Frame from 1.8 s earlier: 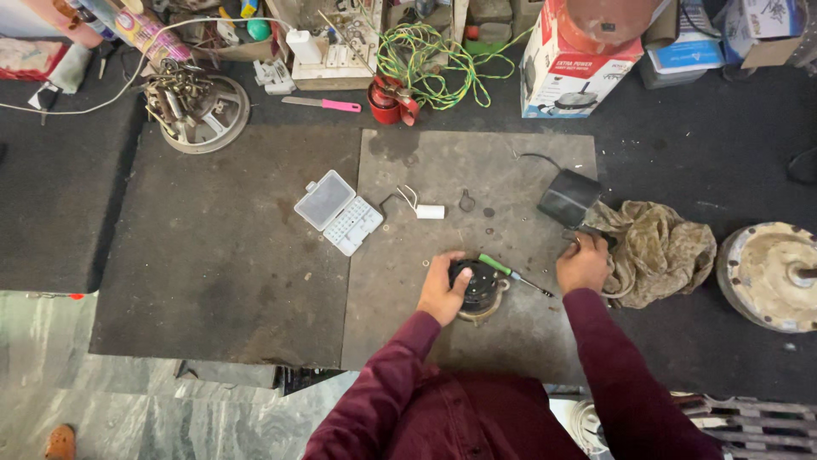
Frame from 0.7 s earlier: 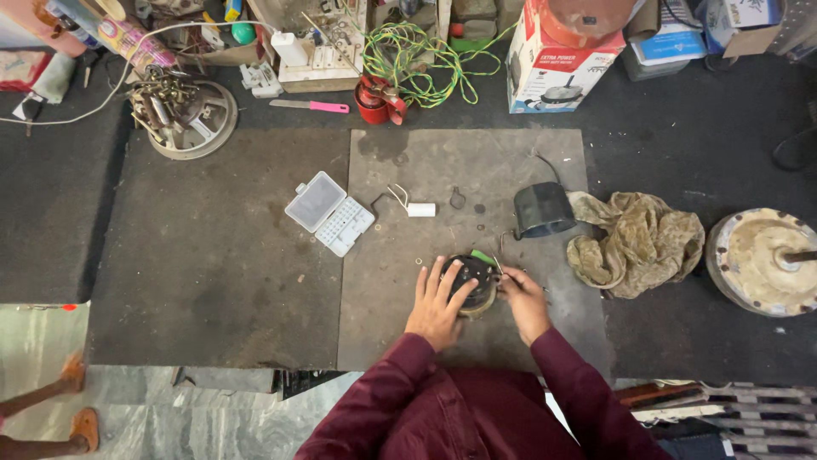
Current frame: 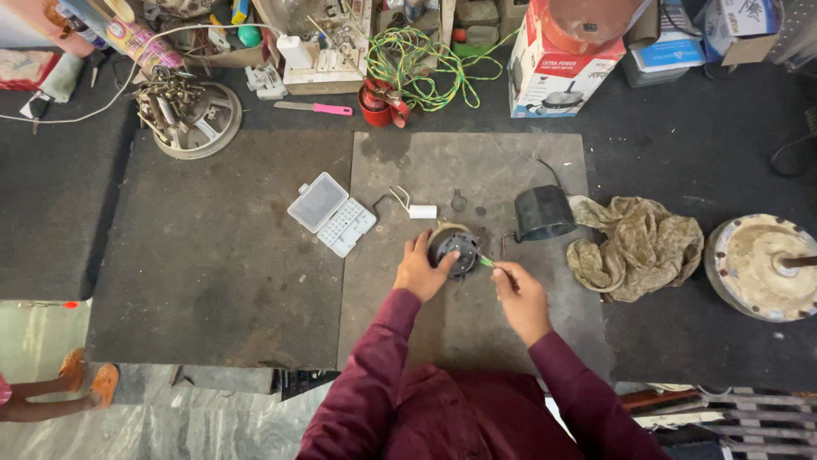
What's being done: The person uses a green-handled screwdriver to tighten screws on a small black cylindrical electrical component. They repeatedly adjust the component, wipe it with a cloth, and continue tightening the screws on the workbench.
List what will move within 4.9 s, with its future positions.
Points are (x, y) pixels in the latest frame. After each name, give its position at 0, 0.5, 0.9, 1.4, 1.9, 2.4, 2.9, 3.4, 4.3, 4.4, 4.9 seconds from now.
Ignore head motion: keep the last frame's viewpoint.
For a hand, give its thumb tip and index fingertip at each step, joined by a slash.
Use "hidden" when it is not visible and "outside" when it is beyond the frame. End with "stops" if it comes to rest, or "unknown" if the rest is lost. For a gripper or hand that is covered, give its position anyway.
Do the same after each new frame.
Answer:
black cylindrical motor: (454, 252) (454, 254) (458, 260) (459, 260) (457, 259) (456, 260) (457, 260) (457, 262) (460, 260) (461, 260) (491, 305)
left hand: (454, 258)/(425, 232) (458, 263)/(428, 231) (463, 273)/(434, 237) (462, 274)/(434, 239) (462, 273)/(433, 238) (467, 282)/(438, 241) (463, 283)/(426, 238) (464, 285)/(425, 242) (472, 288)/(435, 239) (471, 289)/(439, 240) (494, 342)/(480, 305)
right hand: (496, 274)/(494, 266) (485, 262)/(485, 250) (489, 268)/(489, 258) (494, 267)/(495, 259) (485, 277)/(485, 265) (479, 267)/(477, 259) (480, 277)/(474, 264) (475, 264)/(485, 255) (484, 261)/(485, 262) (483, 255)/(480, 264) (524, 329)/(518, 326)

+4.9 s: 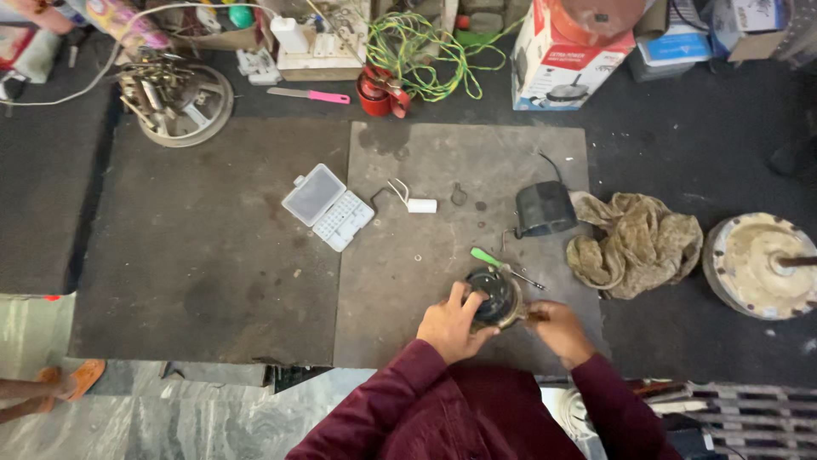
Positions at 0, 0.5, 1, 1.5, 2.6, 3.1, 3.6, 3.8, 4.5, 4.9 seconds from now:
black cylindrical motor: (493, 295) (495, 293) (489, 290) (491, 285) (478, 281) (482, 277) (480, 258) stops
green-handled screwdriver: (492, 261) (492, 261) (492, 261) (492, 261) (492, 261) (492, 261) (515, 258) (501, 235) stops
small black precision screwdriver: hidden hidden hidden hidden hidden (531, 270) (525, 267) (522, 265) (509, 260) (508, 257)
left hand: (496, 334)/(483, 296) (497, 324)/(481, 289) (503, 318)/(491, 262) (498, 321)/(482, 254) (487, 303)/(466, 250) (492, 298)/(473, 249) (488, 265)/(462, 220) (488, 269)/(467, 226) (492, 262)/(472, 231) (492, 263)/(472, 233)
right hand: (524, 319)/(518, 316) (526, 299)/(519, 289) (520, 288)/(529, 267) (483, 304)/(497, 247) (511, 266)/(516, 244) (526, 271)/(527, 261) (529, 269)/(526, 263) (527, 274)/(526, 266) (495, 253)/(495, 245) (491, 251)/(493, 241)

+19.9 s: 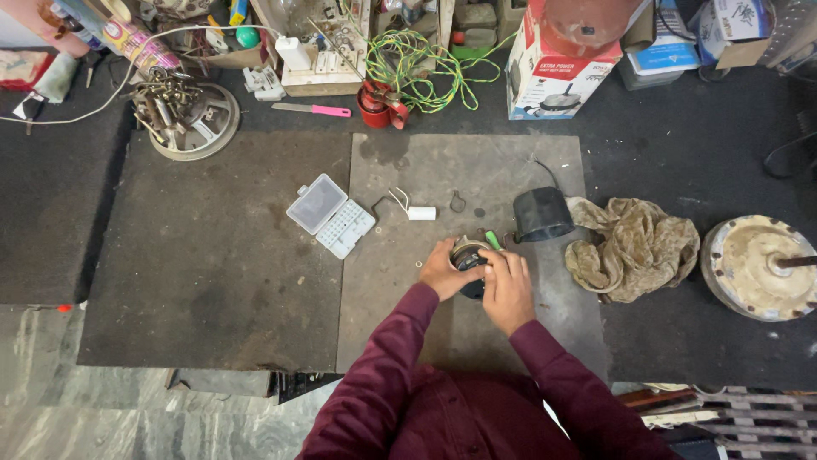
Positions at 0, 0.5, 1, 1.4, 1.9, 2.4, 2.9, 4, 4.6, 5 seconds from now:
small black precision screwdriver: (484, 262) (485, 265) (481, 262) (481, 265) (478, 264) (478, 263) (480, 263) (495, 248) (488, 244) (491, 241)
left hand: (485, 271)/(459, 236) (485, 272)/(457, 238) (479, 272)/(461, 243) (478, 269)/(463, 241) (476, 268)/(460, 244) (476, 267)/(461, 242) (477, 269)/(460, 244) (475, 258)/(453, 229) (469, 249)/(458, 228) (473, 260)/(462, 230)
right hand: (488, 268)/(482, 253) (486, 267)/(484, 258) (472, 259)/(480, 255) (472, 259)/(478, 252) (470, 256)/(479, 254) (470, 256)/(478, 251) (472, 259)/(480, 255) (484, 252)/(480, 242) (476, 242)/(475, 234) (478, 240)/(481, 232)

